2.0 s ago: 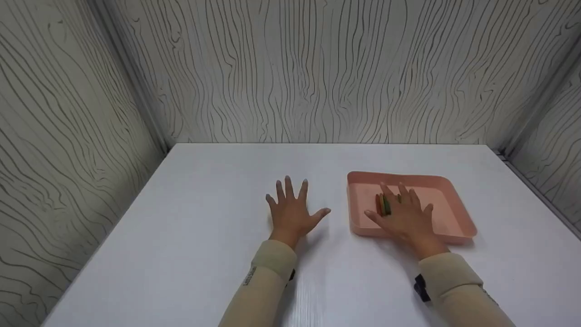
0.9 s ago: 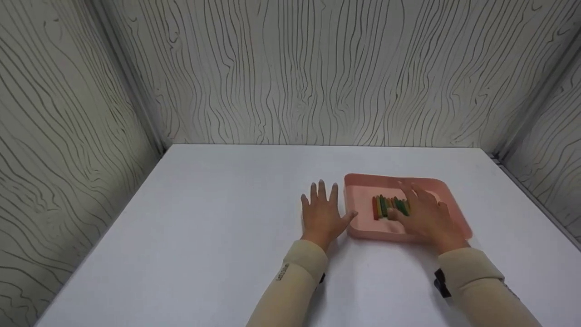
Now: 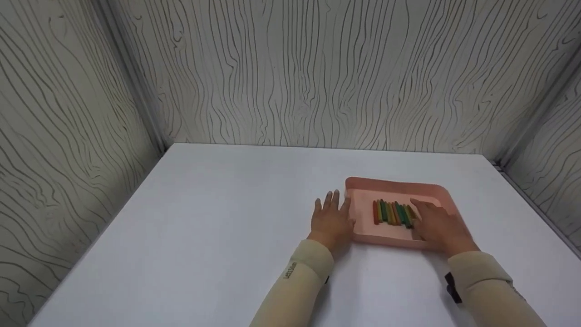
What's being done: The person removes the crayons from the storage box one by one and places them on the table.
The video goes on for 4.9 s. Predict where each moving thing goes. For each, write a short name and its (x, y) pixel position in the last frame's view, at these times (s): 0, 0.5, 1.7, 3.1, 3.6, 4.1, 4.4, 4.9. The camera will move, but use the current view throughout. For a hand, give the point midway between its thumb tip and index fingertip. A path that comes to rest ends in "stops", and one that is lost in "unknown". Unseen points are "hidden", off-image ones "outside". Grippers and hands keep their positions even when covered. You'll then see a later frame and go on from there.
pink storage tray: (405, 213) (405, 213) (372, 225) (329, 226) (321, 227) (314, 229) stops
olive-brown crayon: hidden (412, 216) (382, 224) (362, 207) (381, 210) (380, 228) (377, 234) (376, 238)
left hand: (359, 216) (355, 218) (323, 227) (279, 230) unknown
right hand: (418, 217) (416, 218) (386, 233) (370, 214) (389, 217) (389, 236) (387, 241) (384, 245)

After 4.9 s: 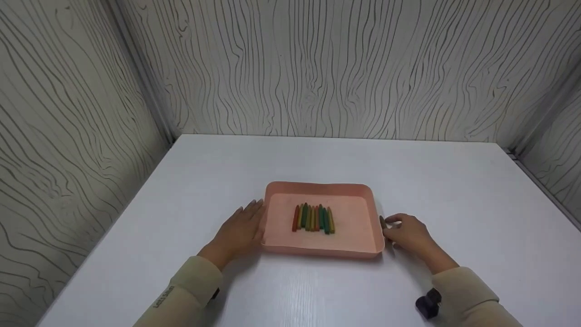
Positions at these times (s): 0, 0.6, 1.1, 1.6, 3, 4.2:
right hand: (392, 234) (393, 232) (401, 222) (405, 207) (347, 204) (341, 221)

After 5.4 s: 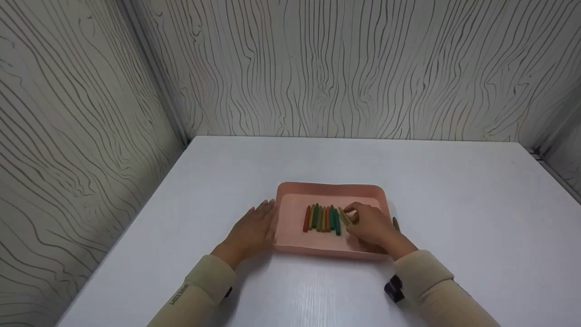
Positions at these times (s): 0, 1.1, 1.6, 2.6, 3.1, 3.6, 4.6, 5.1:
yellow-green crayon: (346, 218) (372, 200) (398, 205) (406, 229) stops
right hand: (352, 227) (378, 206) (404, 212) (416, 238) (415, 240) (419, 236) (423, 203) (406, 187)

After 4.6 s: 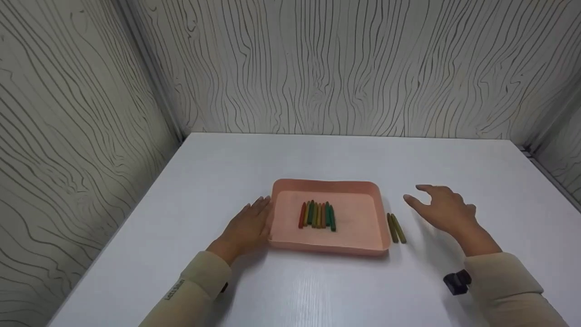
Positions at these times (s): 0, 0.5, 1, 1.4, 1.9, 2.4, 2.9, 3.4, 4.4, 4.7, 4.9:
dark green crayon: (332, 218) (332, 218) (332, 218) (332, 218) (332, 218) (332, 218) (332, 218) (334, 217) (338, 205) (342, 200) (350, 195)
right hand: (417, 199) (400, 183) (372, 185) (355, 194) (342, 206) (337, 218) (338, 225) (341, 227) (346, 217) (352, 211) (359, 205)

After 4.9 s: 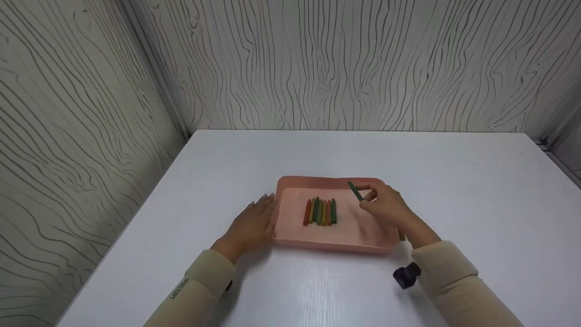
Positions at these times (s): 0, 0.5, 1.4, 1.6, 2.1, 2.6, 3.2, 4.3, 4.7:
dark green crayon: (356, 192) (381, 188) (411, 215) (411, 220) (410, 224) stops
right hand: (365, 202) (392, 198) (423, 228) (424, 232) (422, 236) (423, 233) (432, 218) (406, 182) (385, 184)

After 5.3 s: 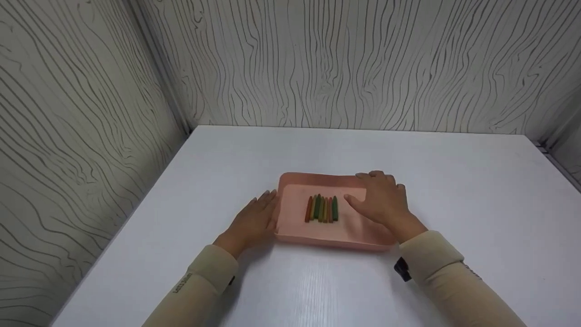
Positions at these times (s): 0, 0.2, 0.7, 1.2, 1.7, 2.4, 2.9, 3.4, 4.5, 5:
teal green crayon: (335, 208) (335, 208) (335, 208) (335, 208) (336, 208) (339, 209) (346, 201) (363, 192) (413, 208) (415, 219)
right hand: (358, 192) (353, 196) (346, 208) (345, 212) (343, 216) (347, 219) (351, 212) (370, 202) (422, 221) (426, 229)

